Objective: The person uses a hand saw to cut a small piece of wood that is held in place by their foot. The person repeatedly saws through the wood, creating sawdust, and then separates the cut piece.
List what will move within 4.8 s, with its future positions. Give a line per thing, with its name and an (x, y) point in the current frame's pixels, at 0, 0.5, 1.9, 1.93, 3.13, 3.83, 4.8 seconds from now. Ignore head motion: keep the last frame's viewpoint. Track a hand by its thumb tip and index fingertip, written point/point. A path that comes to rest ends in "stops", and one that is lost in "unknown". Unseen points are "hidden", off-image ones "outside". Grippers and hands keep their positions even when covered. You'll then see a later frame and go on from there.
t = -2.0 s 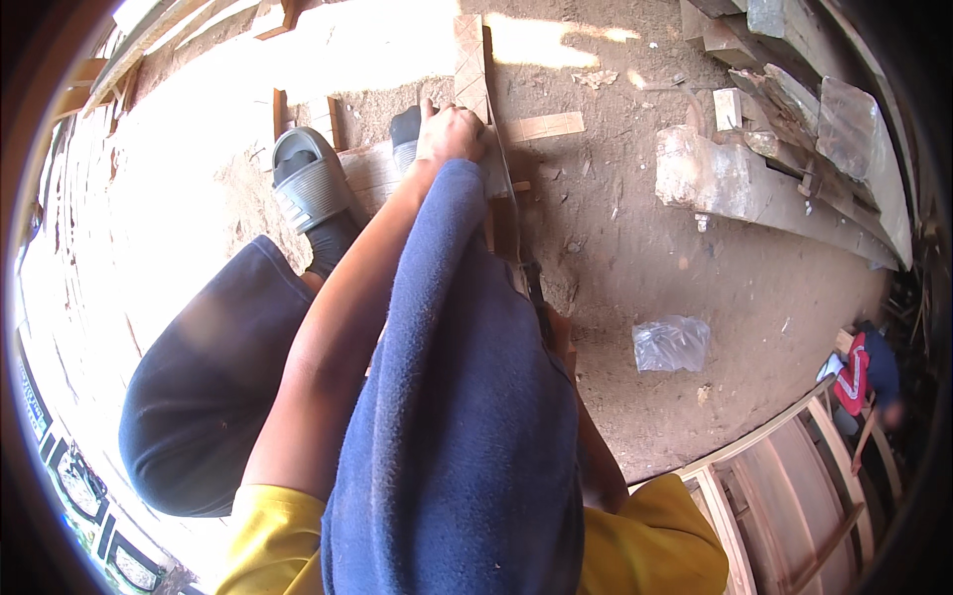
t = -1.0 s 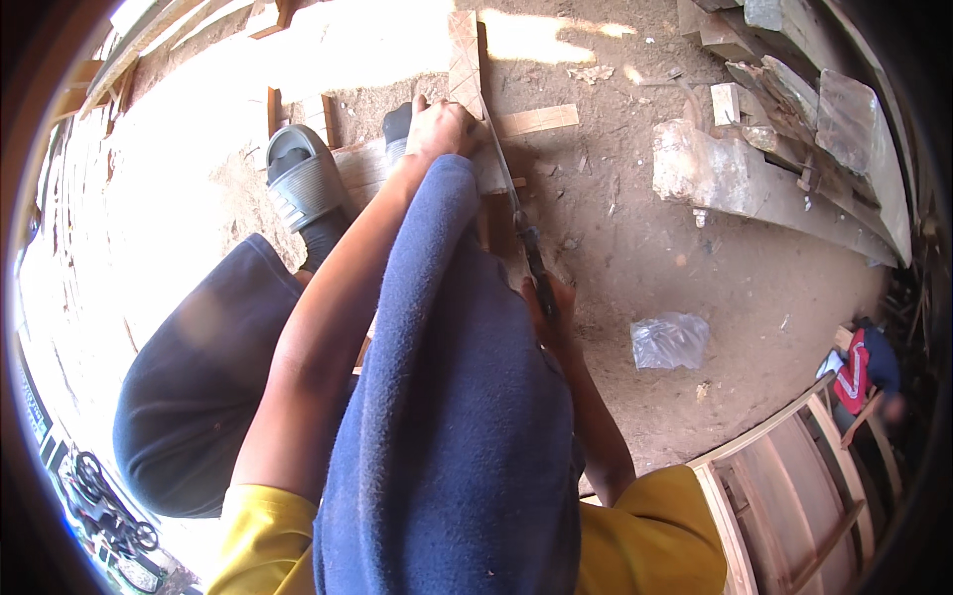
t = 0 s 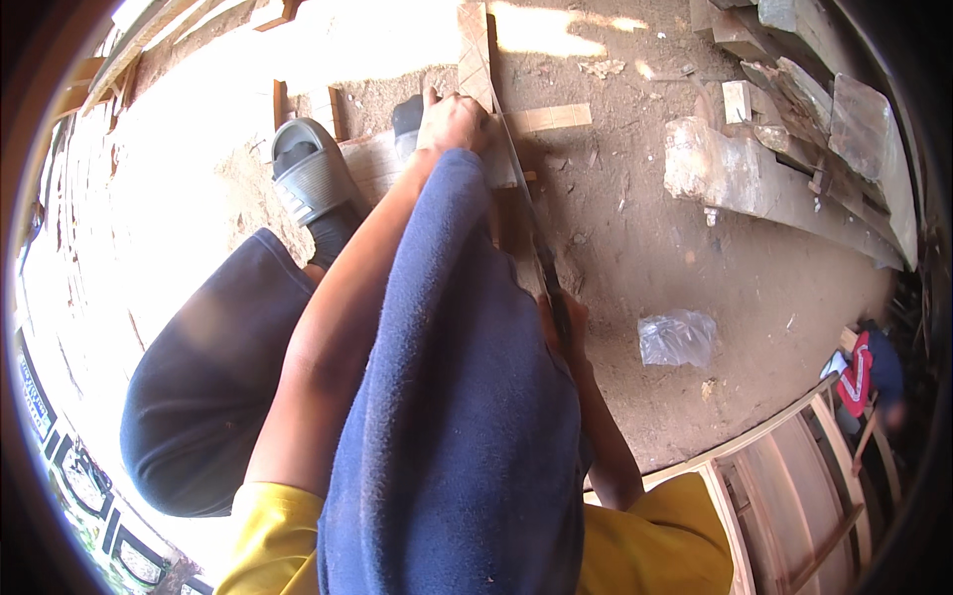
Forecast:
hand saw: (529, 201) (513, 173) (525, 200) (521, 196) (519, 191) (515, 220) (515, 166)
right hand: (536, 295)/(536, 293) (525, 265)/(523, 263) (535, 280)/(536, 287) (533, 276)/(534, 282) (525, 278)/(526, 259) (520, 291)/(521, 293) (528, 253)/(531, 259)

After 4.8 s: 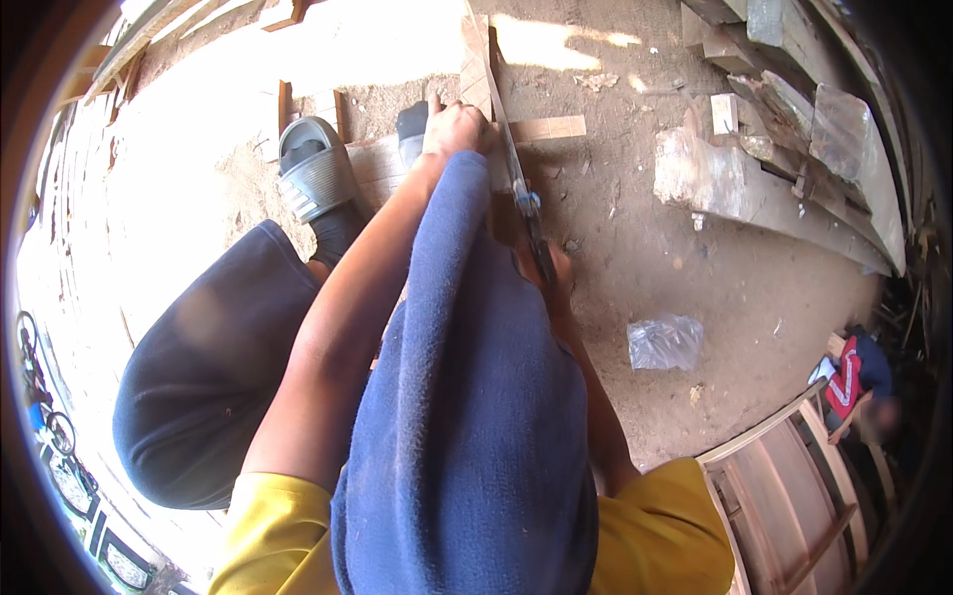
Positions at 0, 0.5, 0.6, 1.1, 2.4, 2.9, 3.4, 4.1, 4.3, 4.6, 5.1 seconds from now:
hand saw: (517, 171) (525, 205) (525, 183) (608, 197) (585, 218) (579, 224) (571, 219) (562, 202) (553, 188) (549, 187) (528, 180)
small flat wooden strip: (523, 129) (529, 133) (529, 131) (521, 127) (506, 88) (483, 108) (503, 130) (507, 141) (507, 141) (511, 142) (516, 141)
left hand: (490, 135)/(478, 136) (492, 134)/(479, 129) (490, 137)/(481, 131) (492, 142)/(477, 130) (503, 77)/(486, 88) (442, 81)/(435, 93) (415, 113)/(415, 130) (394, 124)/(390, 113) (465, 117)/(465, 103) (496, 152)/(499, 131) (508, 141)/(502, 118)
right hand: (527, 255)/(529, 261) (534, 280)/(538, 288) (530, 258)/(534, 267) (593, 283)/(594, 296) (564, 302)/(565, 311) (557, 291)/(558, 300) (554, 287)/(554, 299) (543, 287)/(547, 294) (537, 280)/(542, 284) (534, 276)/(539, 287) (522, 264)/(528, 277)

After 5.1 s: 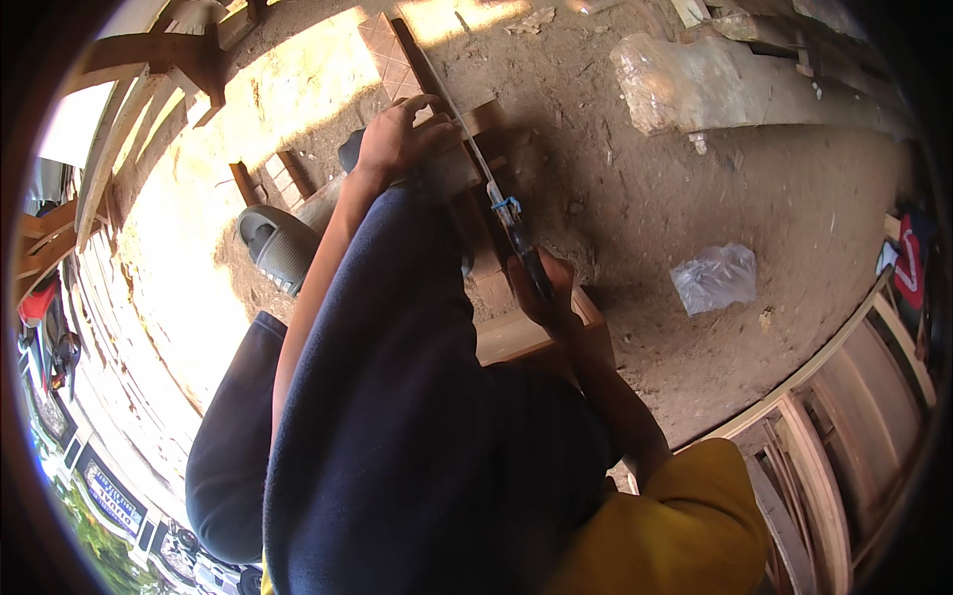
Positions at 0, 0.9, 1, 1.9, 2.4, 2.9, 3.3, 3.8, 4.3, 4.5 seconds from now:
hand saw: (484, 167) (499, 197) (504, 188) (503, 191) (505, 198) (514, 195) (506, 186) (507, 196) (514, 193) (503, 190)
left hand: (451, 131)/(438, 109) (459, 122)/(426, 122) (464, 121)/(430, 122) (453, 124)/(427, 123) (453, 123)/(420, 123) stops
right hand: (510, 258)/(523, 268) (527, 285)/(531, 283) (528, 278)/(527, 265) (543, 283)/(549, 289) (547, 290)/(554, 295) (554, 282)/(561, 288) (544, 280)/(549, 283) (549, 290)/(557, 298) (544, 271)/(550, 277) (539, 281)/(545, 287)

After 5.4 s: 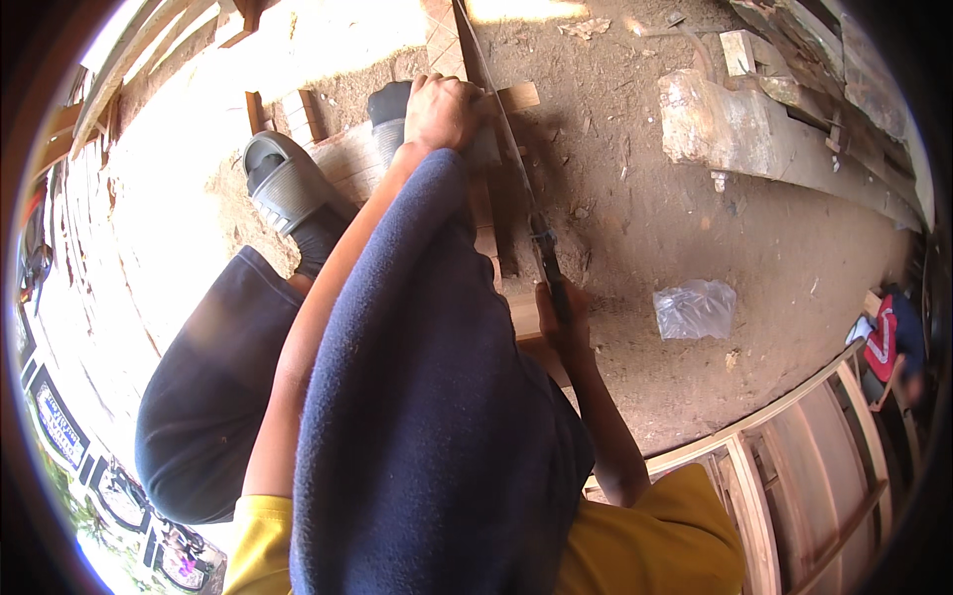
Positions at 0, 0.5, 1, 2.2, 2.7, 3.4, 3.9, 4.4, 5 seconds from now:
hand saw: (526, 184) (514, 157) (511, 149) (520, 185) (526, 189) (532, 131) (535, 133) (531, 138) (540, 157)
left hand: (488, 111)/(478, 97) (482, 113)/(472, 100) (496, 113)/(482, 105) (485, 116)/(480, 102) (479, 111)/(472, 98) (484, 114)/(476, 94) (490, 119)/(499, 91) stops
right hand: (536, 278)/(540, 284) (534, 252)/(540, 261) (531, 248)/(536, 258) (541, 275)/(548, 288) (541, 285)/(549, 294) (550, 218)/(555, 225) (553, 211)/(560, 224) (553, 212)/(558, 228) (557, 235)/(561, 248)

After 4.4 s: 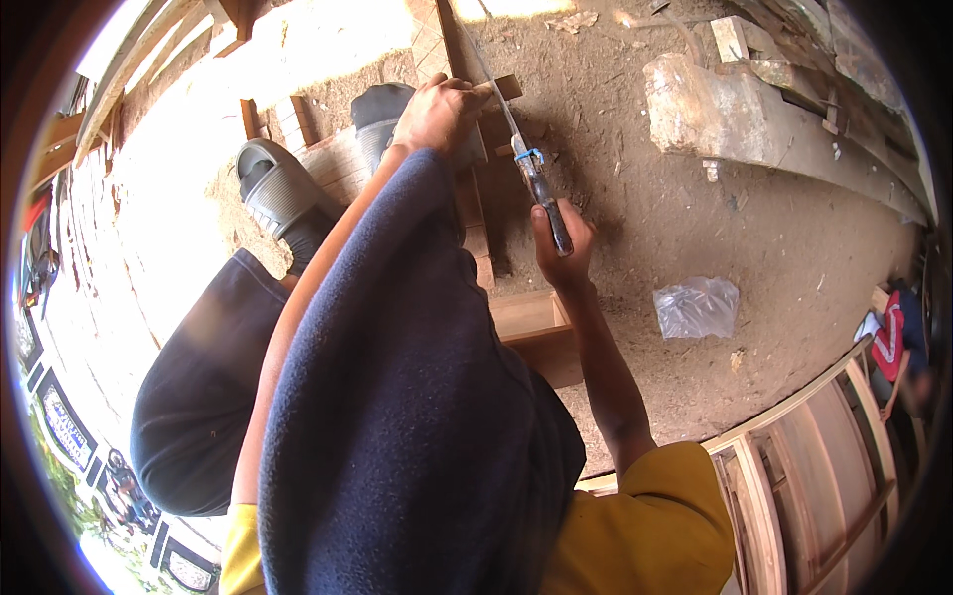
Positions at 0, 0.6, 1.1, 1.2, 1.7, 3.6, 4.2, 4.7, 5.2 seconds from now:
hand saw: (515, 134) (526, 153) (530, 168) (537, 184) (535, 174) (532, 177) (543, 188) (539, 175) (519, 142)
left hand: (475, 108)/(488, 95) (468, 108)/(489, 94) (469, 102)/(492, 87) (471, 105)/(491, 88) (477, 101)/(476, 91) stops
right hand: (539, 209)/(546, 225) (545, 232)/(551, 245) (555, 253)/(558, 266) (558, 270)/(560, 281) (562, 254)/(565, 273) (558, 269)/(562, 284) (570, 275)/(572, 291) (566, 258)/(569, 274) (546, 236)/(552, 254)

